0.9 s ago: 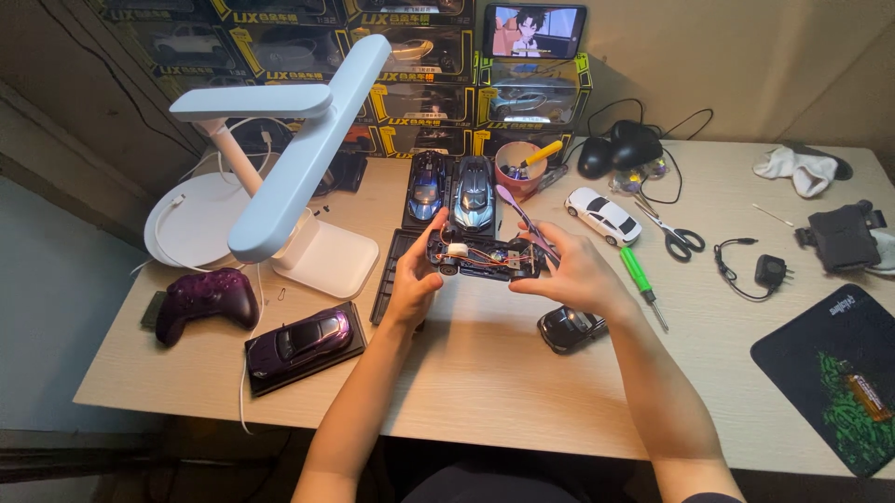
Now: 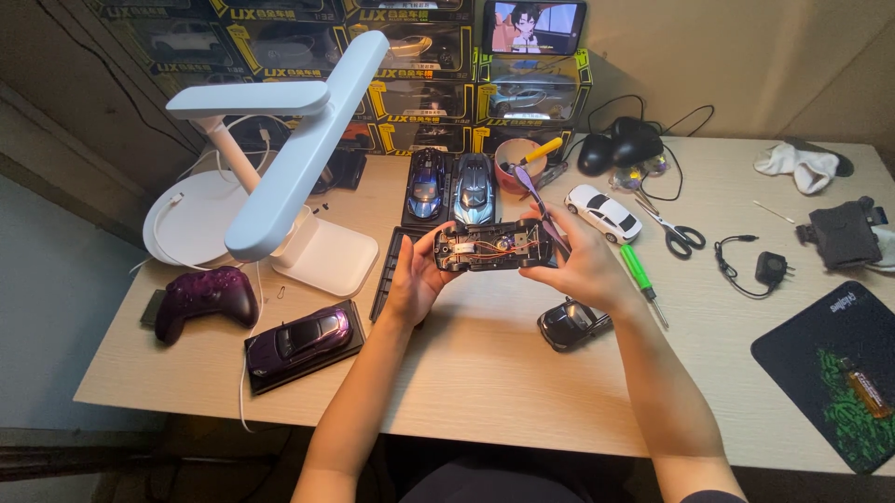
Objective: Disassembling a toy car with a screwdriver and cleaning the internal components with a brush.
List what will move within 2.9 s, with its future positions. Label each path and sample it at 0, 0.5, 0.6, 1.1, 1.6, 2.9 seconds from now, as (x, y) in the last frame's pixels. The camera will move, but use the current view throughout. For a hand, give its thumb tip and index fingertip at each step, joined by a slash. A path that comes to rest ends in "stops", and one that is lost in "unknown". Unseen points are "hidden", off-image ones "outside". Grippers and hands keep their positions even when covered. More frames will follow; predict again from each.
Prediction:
toy car chassis with exposed wiring: (494, 247) (495, 247) (500, 252) (505, 290) stops
purple toothbrush: (543, 211) (545, 213) (546, 216) (524, 248) (579, 212) hidden
left hand: (403, 237)/(449, 222) (442, 253)/(452, 219) (474, 281)/(458, 232) (484, 326)/(467, 287) (502, 331)/(473, 279) (494, 322)/(486, 276)
right hand: (520, 273)/(529, 206) (526, 275)/(530, 205) (531, 281)/(535, 216) (539, 305)/(537, 266) (576, 244)/(580, 233) (545, 256)/(552, 225)

